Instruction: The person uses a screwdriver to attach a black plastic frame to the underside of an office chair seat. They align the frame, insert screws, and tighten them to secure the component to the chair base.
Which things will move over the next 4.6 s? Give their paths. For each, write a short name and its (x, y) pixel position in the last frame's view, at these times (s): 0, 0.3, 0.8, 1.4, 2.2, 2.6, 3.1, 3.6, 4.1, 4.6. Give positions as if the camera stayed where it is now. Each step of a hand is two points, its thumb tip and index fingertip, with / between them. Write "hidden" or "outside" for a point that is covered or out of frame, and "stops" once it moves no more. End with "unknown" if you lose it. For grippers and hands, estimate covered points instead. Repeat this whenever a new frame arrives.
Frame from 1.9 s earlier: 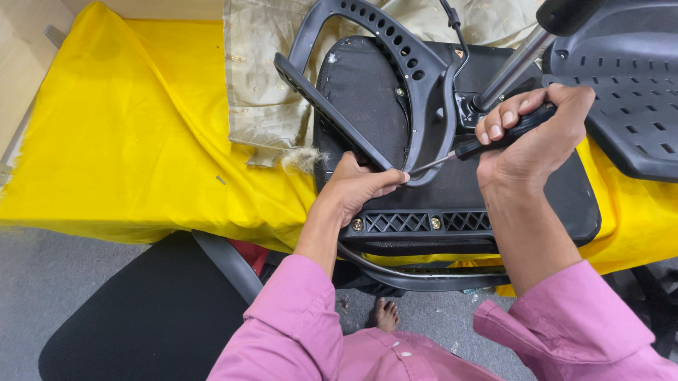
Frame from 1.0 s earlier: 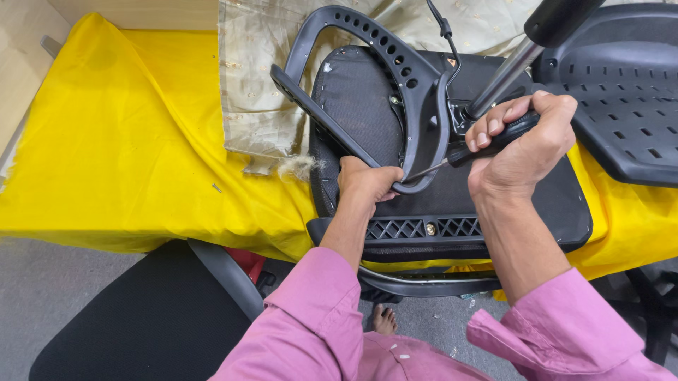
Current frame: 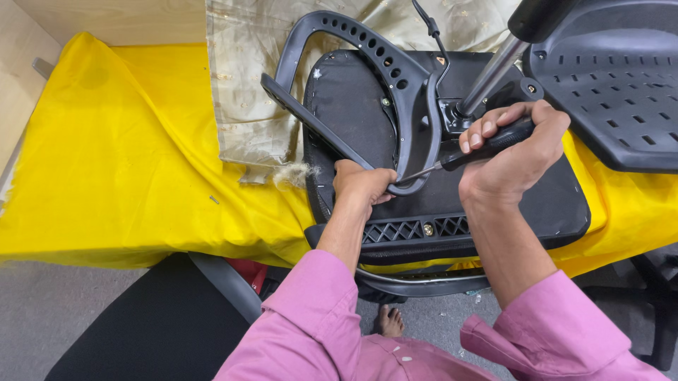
black-handled screwdriver: (466, 157) (466, 169) (463, 186) (459, 181) (456, 187) (454, 186) (458, 183) (454, 183) (463, 175) (459, 166)
right hand: (543, 106)/(513, 124) (496, 138)/(492, 141) (466, 197)/(478, 179) (463, 188)/(480, 169) (458, 191)/(478, 175) (456, 189)/(477, 173) (461, 186)/(481, 171) (458, 187)/(478, 172) (470, 173)/(491, 161) (469, 163)/(485, 149)

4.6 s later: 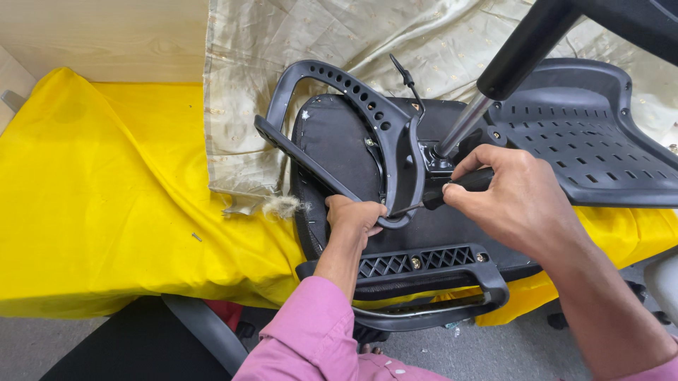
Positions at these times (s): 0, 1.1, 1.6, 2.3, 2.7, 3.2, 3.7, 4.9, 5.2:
black-handled screwdriver: (441, 196) (432, 196) (434, 193) (459, 205) (463, 207) (465, 204) (464, 199) (461, 210) (466, 206)
left hand: (382, 211)/(339, 202) (382, 202)/(341, 201) (374, 193)/(369, 200) (383, 192)/(362, 219) (379, 191)/(352, 208) (388, 203)/(387, 191) (388, 195)/(391, 191) (381, 191)/(386, 190) (379, 200)/(381, 191)
right hand: (450, 193)/(462, 180) (438, 190)/(453, 188) (443, 187)/(458, 182) (470, 195)/(483, 204) (475, 198)/(485, 207) (477, 195)/(487, 203) (479, 193)/(486, 196) (474, 203)/(482, 211) (481, 205)/(489, 206)

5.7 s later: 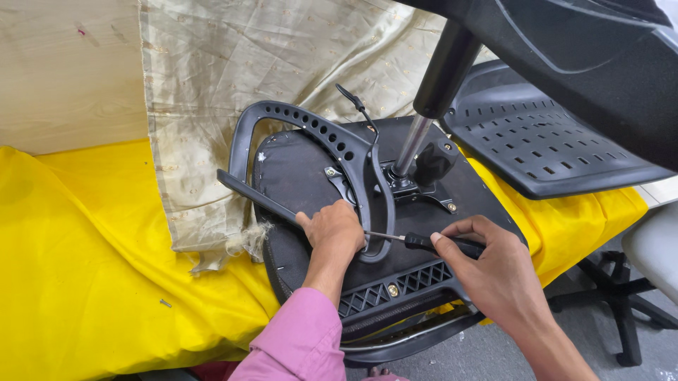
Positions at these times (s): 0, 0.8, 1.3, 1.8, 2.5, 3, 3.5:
left hand: (353, 241)/(350, 228) (365, 248)/(350, 232) (361, 247)/(350, 232) (357, 240)/(352, 233) (357, 244)/(350, 231) (349, 242)/(348, 228) (356, 243)/(346, 226)

